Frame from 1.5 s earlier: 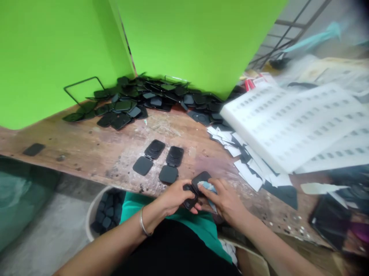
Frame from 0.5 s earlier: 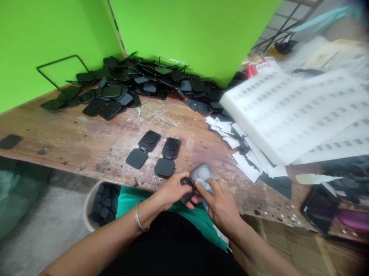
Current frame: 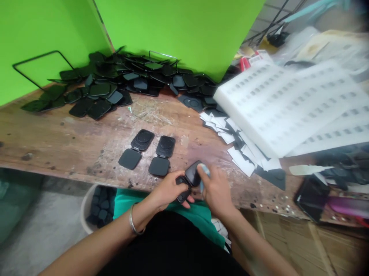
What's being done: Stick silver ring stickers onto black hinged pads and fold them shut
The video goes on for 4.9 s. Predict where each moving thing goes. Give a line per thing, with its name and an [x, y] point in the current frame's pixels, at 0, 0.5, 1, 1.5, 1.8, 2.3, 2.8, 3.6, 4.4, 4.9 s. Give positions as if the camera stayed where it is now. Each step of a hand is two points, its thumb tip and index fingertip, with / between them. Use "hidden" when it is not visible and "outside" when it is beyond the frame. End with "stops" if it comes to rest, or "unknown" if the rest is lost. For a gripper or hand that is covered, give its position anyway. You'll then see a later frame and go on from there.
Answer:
blue and white cloth: [204, 172] [207, 171] [193, 184] [237, 157] [219, 154] [223, 160] stops
black hinged pad: [188, 182] [188, 183] [188, 179] [199, 166] [188, 158] [193, 163] [182, 166] [184, 163] [185, 160] [183, 168]
black hinged pad: [137, 150] [137, 150] [137, 150] [137, 150] [137, 150] [137, 150] [136, 150] [147, 156] [148, 156] [146, 164]
black hinged pad: [163, 156] [163, 156] [163, 156] [163, 156] [163, 156] [163, 156] [161, 153] [166, 156] [165, 162] [164, 164]
left hand: [193, 188]/[194, 179] [194, 189]/[194, 180] [196, 188]/[194, 177] [193, 182]/[197, 164] [187, 176]/[188, 155] [184, 175]/[193, 159] [154, 167]/[158, 156] [155, 168]/[156, 155] [156, 162]/[162, 151] [158, 163]/[162, 151]
right hand: [203, 181]/[197, 169] [206, 178]/[197, 164] [195, 187]/[190, 172] [239, 164]/[238, 156] [224, 156]/[224, 166] [207, 158]/[210, 148] [184, 163]/[181, 153] [168, 168]/[165, 149] [165, 179]/[160, 161] [179, 135]/[175, 133]

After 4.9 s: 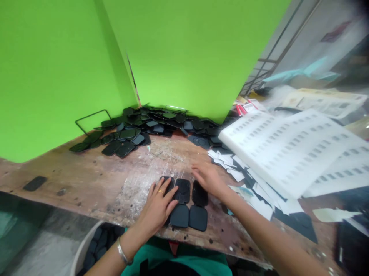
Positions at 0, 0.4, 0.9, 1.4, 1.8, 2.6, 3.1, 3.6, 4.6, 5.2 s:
blue and white cloth: [239, 196] [239, 196] [239, 196] [239, 196] [233, 201] [199, 206] [207, 208] [210, 204] [235, 204] [235, 204]
black hinged pad: hidden hidden [198, 128] [189, 180] [196, 208] [203, 235] [207, 233] [207, 229] [143, 192] [141, 196]
left hand: [174, 200]/[178, 188] [159, 190]/[164, 180] [162, 190]/[165, 182] [160, 174]/[167, 172] [203, 218]/[205, 207] [216, 230]/[212, 213] [222, 231]/[222, 214] [219, 242]/[221, 226] [154, 210]/[151, 192] [137, 177]/[136, 164]
right hand: [193, 172]/[190, 170] [196, 133]/[196, 126] [211, 127]/[209, 127] [206, 168]/[202, 172] [229, 196]/[225, 187] [203, 204]/[196, 193] [216, 204]/[207, 191] [215, 200]/[205, 196] [152, 195]/[145, 186] [158, 187]/[151, 175]

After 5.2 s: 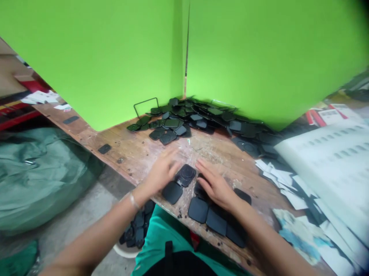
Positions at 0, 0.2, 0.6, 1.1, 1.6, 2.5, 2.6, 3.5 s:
blue and white cloth: [300, 234] [300, 234] [293, 229] [285, 220] [295, 230] [298, 237] stops
black hinged pad: [174, 134] [176, 133] [179, 136] [233, 178] [268, 212] [271, 232] [269, 231] [259, 231]
left hand: [180, 165]/[180, 152] [176, 141]/[174, 132] [177, 145]/[174, 131] [212, 174]/[232, 185] [248, 203]/[255, 210] [243, 227]/[244, 206] [244, 230]/[245, 206] [200, 151]/[199, 147]
right hand: [200, 180]/[193, 167] [227, 188]/[218, 178] [294, 242]/[291, 225] [285, 226]/[281, 215] [307, 240]/[304, 224] [268, 246]/[266, 224] [261, 225]/[265, 205] [258, 217]/[263, 199]

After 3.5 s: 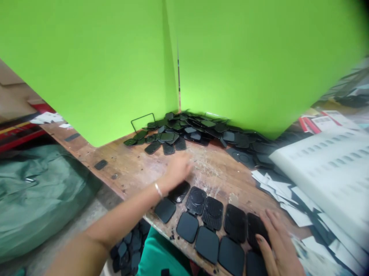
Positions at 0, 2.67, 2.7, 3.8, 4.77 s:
black hinged pad: [256, 249] [256, 249] [256, 249] [259, 250] [263, 247]
black hinged pad: hidden [159, 180] [159, 181] [165, 191] [166, 189]
left hand: [193, 164]/[193, 160] [155, 178]/[157, 179] [155, 179]/[157, 181] [166, 190]/[169, 177] [223, 236]/[230, 219]
right hand: [258, 237]/[260, 215] [288, 265]/[283, 252] [289, 265]/[284, 252] [257, 252]/[257, 232] outside

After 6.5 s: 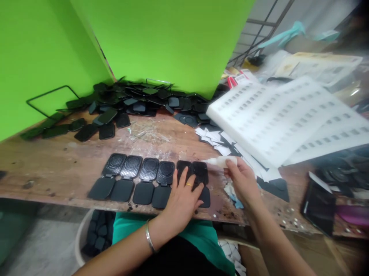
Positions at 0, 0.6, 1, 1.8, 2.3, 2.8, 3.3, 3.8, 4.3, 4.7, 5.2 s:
white glue bottle: [224, 161] [216, 159] [215, 157] [219, 159] [219, 170] [206, 158] [222, 165] [213, 160] [198, 155] [201, 165] [190, 155]
left hand: [202, 201]/[203, 184] [203, 201]/[203, 185] [203, 201]/[203, 185] [203, 201]/[203, 185] [203, 201]/[204, 185] [203, 202]/[204, 184] [202, 201]/[204, 184] [189, 197]/[190, 181] [183, 197]/[183, 182] stops
right hand: [225, 160]/[224, 163] [216, 156]/[218, 162] [214, 155]/[219, 162] [217, 158]/[222, 165] [215, 169]/[219, 173] [203, 158]/[209, 163] [217, 164]/[225, 171] [213, 156]/[217, 163] [198, 153]/[203, 158] [197, 164]/[205, 170] [187, 155]/[195, 159]

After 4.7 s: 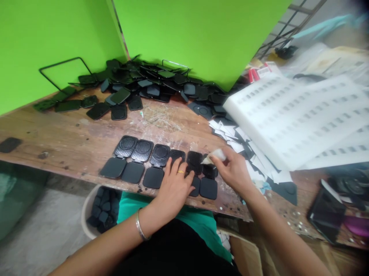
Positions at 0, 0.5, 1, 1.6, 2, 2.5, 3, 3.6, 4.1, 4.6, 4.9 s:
white glue bottle: [216, 156] [205, 146] [217, 153] [193, 144] [194, 149] [181, 145] [195, 153] [173, 139] [170, 148] [164, 136] [171, 147]
left hand: [192, 185]/[193, 172] [192, 186]/[193, 172] [187, 184]/[190, 169] [176, 183]/[176, 171] [178, 183]/[175, 171] [178, 184]/[176, 171] [177, 184]/[176, 170] [158, 179]/[157, 167] [158, 179]/[157, 167] [159, 179]/[156, 168] [161, 181]/[157, 166]
right hand: [212, 155]/[219, 162] [202, 145]/[209, 150] [215, 149]/[220, 155] [191, 141]/[195, 147] [192, 148]/[199, 154] [179, 145]/[185, 150] [193, 150]/[197, 155] [171, 136]/[177, 141] [167, 147]/[173, 151] [160, 139]/[168, 142] [168, 145]/[176, 150]

